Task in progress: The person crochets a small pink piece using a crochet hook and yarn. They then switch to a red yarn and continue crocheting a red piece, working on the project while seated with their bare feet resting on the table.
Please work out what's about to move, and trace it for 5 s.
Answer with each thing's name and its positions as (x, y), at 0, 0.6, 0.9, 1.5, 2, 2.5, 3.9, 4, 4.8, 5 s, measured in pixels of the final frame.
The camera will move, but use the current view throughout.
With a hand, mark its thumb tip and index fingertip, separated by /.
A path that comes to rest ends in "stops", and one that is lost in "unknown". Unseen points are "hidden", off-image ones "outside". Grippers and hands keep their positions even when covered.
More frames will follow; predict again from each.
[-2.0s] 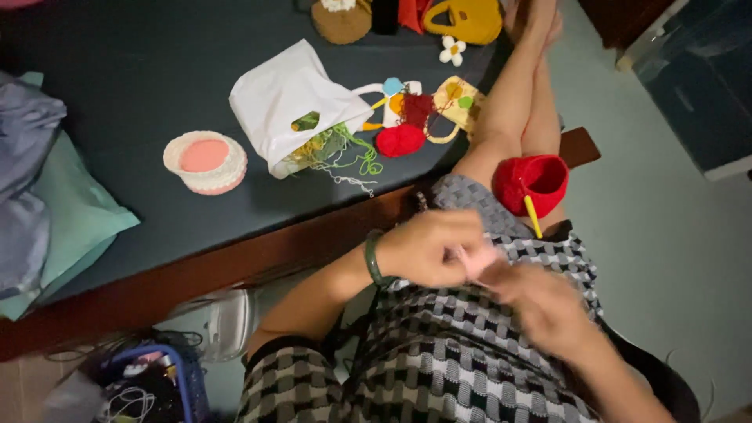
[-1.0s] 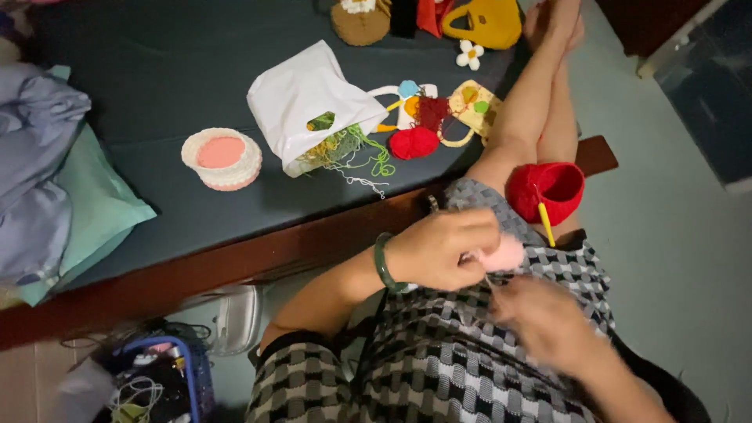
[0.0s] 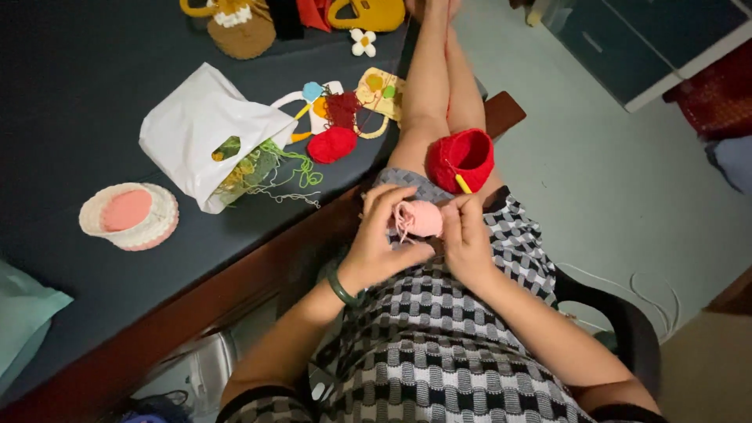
small pink yarn ball: (421, 219) (402, 232) (365, 186) (383, 156) (426, 173) (432, 231) hidden hidden (430, 234) (425, 233)
red crocheted pouch: (459, 160) (459, 160) (459, 160) (459, 157) (469, 164) (477, 230) (470, 212) (473, 210) (475, 215) (467, 218)
yellow-handled crochet hook: (463, 184) (463, 184) (462, 183) (470, 165) (492, 159) (493, 213) (476, 226) (473, 226) (473, 230) (474, 223)
left hand: (429, 246)/(417, 192) (410, 228)/(415, 221) (372, 178)/(372, 175) (402, 162)/(400, 157) (444, 180)/(441, 176) (446, 233)/(437, 235) (458, 236)/(460, 221) (456, 231)/(458, 222) (453, 232)/(456, 223) (446, 228)/(454, 224)
right hand: (452, 208)/(447, 212) (466, 194)/(466, 201) (451, 193)/(476, 172) (463, 174)/(467, 170) (474, 169)/(473, 162) (476, 224)/(466, 211) (466, 240)/(468, 218) (466, 241)/(465, 220) (468, 238)/(461, 220) (470, 234)/(462, 219)

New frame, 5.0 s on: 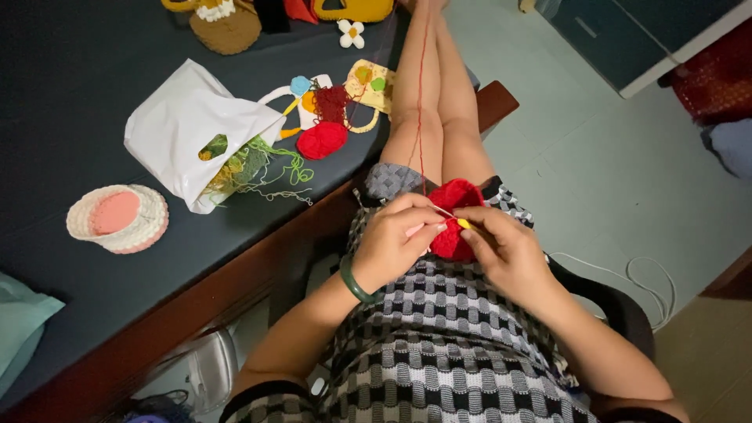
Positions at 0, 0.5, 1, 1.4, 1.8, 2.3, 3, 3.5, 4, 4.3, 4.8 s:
small pink yarn ball: (415, 233) (401, 232) (386, 231) (408, 234) (399, 227) (323, 195) (294, 207) (310, 118) stops
red crocheted pouch: (456, 217) (447, 239) (443, 238) (445, 242) (443, 241) (433, 236) (464, 227) (425, 219) (449, 237) (445, 237) (434, 224)
yellow-handled crochet hook: (463, 223) (473, 254) (474, 227) (463, 237) (468, 238) (451, 217) (491, 200) (442, 204) (468, 218) (460, 224) (451, 236)
left hand: (437, 226)/(445, 221) (426, 240)/(428, 241) (404, 201)/(408, 196) (435, 213)/(439, 203) (416, 212)/(422, 200) (324, 180)/(326, 181) (290, 186)/(296, 194) (386, 177)/(391, 147) (414, 219)/(425, 220) (410, 210)/(432, 197) (413, 216)/(420, 209)
right hand: (461, 231)/(453, 216) (456, 263)/(447, 249) (455, 229)/(451, 217) (431, 251)/(429, 237) (437, 245)/(435, 244) (424, 229)/(423, 229) (463, 210)/(464, 205) (413, 219)/(416, 221) (442, 232)/(439, 226) (445, 249)/(437, 209) (420, 241)/(419, 213)

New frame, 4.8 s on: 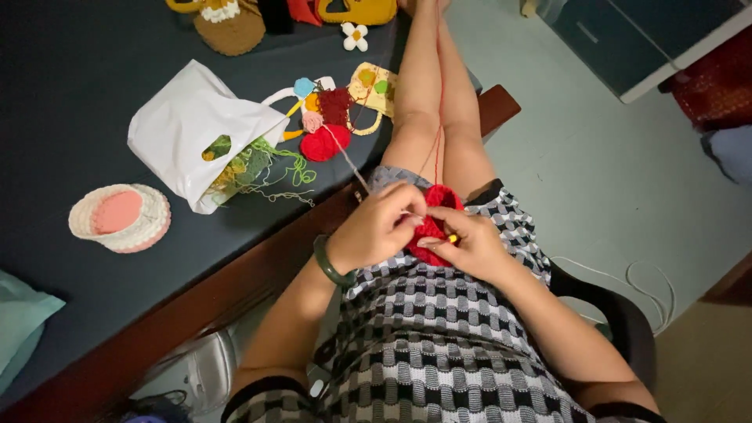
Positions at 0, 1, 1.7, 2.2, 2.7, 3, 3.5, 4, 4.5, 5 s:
red crocheted pouch: (436, 227) (443, 242) (447, 249) (453, 232) (437, 241) (436, 243) (442, 241) (443, 239) (442, 236) (450, 237)
yellow-handled crochet hook: (452, 239) (467, 233) (478, 235) (485, 245) (471, 251) (467, 257) (467, 253) (461, 246) (467, 242) hidden
left hand: (415, 219)/(422, 212) (428, 234)/(445, 221) (454, 231)/(465, 226) (457, 246)/(455, 235) (446, 233)/(442, 247) (442, 252)/(443, 257) (444, 238)/(437, 239) (430, 215)/(436, 221) (421, 212)/(447, 192) (427, 234)/(453, 213)
right hand: (421, 244)/(421, 215) (439, 234)/(437, 234) (473, 242)/(468, 231) (469, 255)/(463, 236) (460, 260)/(454, 252) (458, 264)/(448, 257) (462, 259)/(452, 250) (456, 252)/(448, 250) (464, 250)/(456, 224) (467, 238)/(450, 213)

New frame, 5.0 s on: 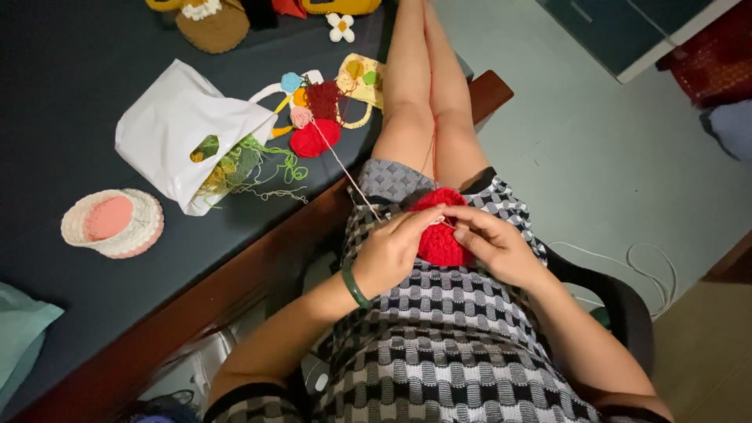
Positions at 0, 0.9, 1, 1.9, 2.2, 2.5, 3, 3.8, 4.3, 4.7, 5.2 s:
left hand: (418, 227)/(442, 205) (450, 234)/(448, 229) (451, 238)/(448, 232) (449, 248)/(452, 235) (447, 253)/(452, 240) (445, 254)/(449, 244) (447, 247)/(451, 240) (441, 253)/(445, 243) (444, 239)/(448, 238) (436, 228)/(446, 228) (435, 230)/(439, 227)
right hand: (458, 229)/(440, 205) (464, 233)/(443, 221) (467, 234)/(446, 221) (479, 240)/(478, 234) (483, 242)/(480, 238) (484, 242)/(479, 241) (470, 245)/(466, 233) (483, 243)/(476, 240) (467, 246)/(462, 227) (450, 252)/(447, 244) (448, 250)/(437, 245)

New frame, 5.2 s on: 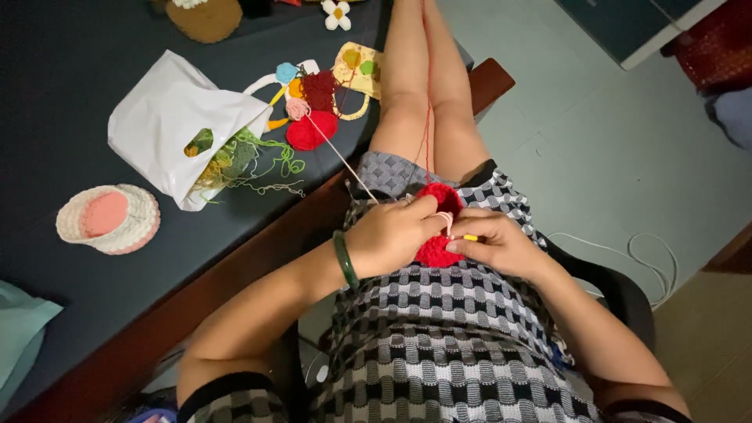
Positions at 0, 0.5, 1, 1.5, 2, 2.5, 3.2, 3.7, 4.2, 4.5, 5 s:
yellow-handled crochet hook: (469, 237) (456, 243) (456, 241) (453, 238) (455, 233) (446, 239) (450, 233) (446, 240) (447, 236) (449, 236) (453, 243)
left hand: (436, 226)/(440, 223) (433, 243)/(432, 242) (430, 234)/(427, 234) (418, 231)/(416, 234) (400, 243)/(423, 232) (416, 231)/(413, 235) (414, 225)/(411, 227) (408, 214)/(410, 222) (403, 225)/(414, 220) (428, 241)/(437, 211) (440, 244)/(448, 211)
right hand: (449, 246)/(438, 242) (450, 252)/(437, 243) (445, 248)/(433, 245) (443, 247)/(433, 244) (439, 243)/(431, 238) (438, 245)/(433, 246) (432, 242)/(428, 235) (435, 248)/(430, 246) (436, 245)/(429, 243) (436, 244)/(431, 241) (455, 250)/(445, 236)

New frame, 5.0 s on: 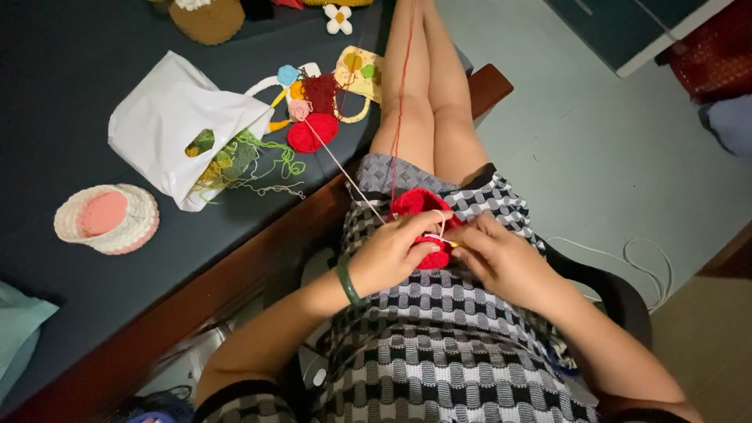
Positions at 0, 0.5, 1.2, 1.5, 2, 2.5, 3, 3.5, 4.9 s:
yellow-handled crochet hook: (452, 244) (461, 263) (460, 245) (465, 246) (460, 244) (460, 248) stops
right hand: (454, 251)/(445, 238) (457, 254)/(442, 229) (457, 251)/(454, 238) (463, 251)/(457, 242) (467, 252)/(459, 244) (469, 256)/(462, 249) (474, 260)/(459, 248) (467, 257)/(447, 242) (469, 259)/(450, 240)

